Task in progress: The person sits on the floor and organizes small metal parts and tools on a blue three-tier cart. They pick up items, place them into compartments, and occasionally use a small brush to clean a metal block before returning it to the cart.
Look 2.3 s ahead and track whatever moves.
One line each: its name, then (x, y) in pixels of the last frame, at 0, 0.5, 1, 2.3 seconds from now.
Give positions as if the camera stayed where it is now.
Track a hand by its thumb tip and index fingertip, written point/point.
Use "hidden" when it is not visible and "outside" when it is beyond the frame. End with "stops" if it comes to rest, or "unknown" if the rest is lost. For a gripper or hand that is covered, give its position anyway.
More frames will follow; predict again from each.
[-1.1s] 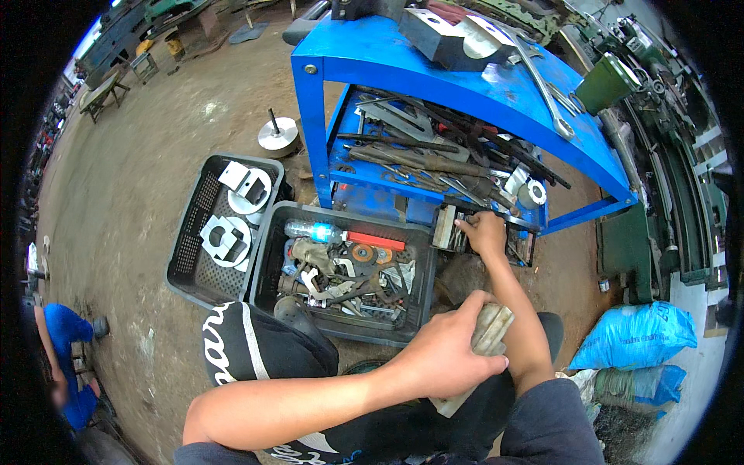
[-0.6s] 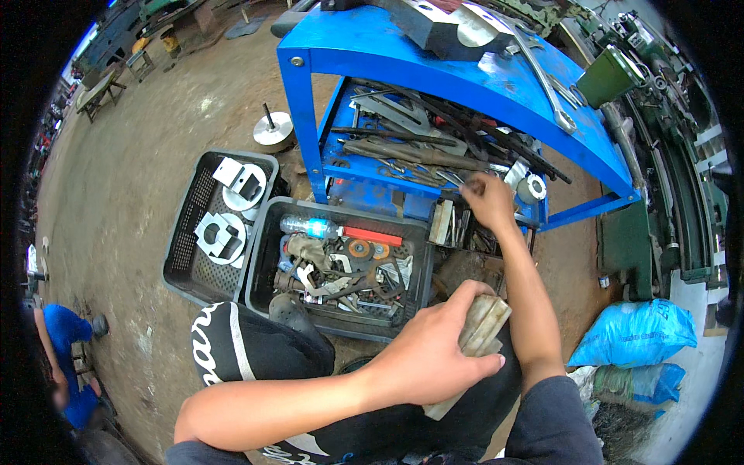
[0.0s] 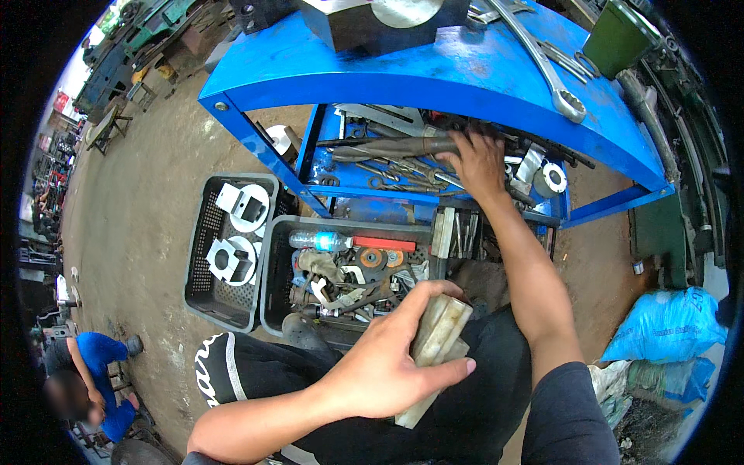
stack of pale rectangular blocks: (435, 345) (406, 343) (417, 348) (410, 353)
bunch of long rusty drill bits: (405, 148) (399, 118) (393, 125) (393, 125)
bunch of small drill bits and thin tools: (413, 173) (413, 173) (380, 156) (374, 153)
left hand: (467, 367)/(452, 298) (440, 365)/(428, 296) (450, 376)/(439, 301) (440, 375)/(433, 305)
right hand: (440, 156)/(453, 134) (424, 127)/(440, 107) (400, 159)/(399, 152) (368, 177)/(378, 167)

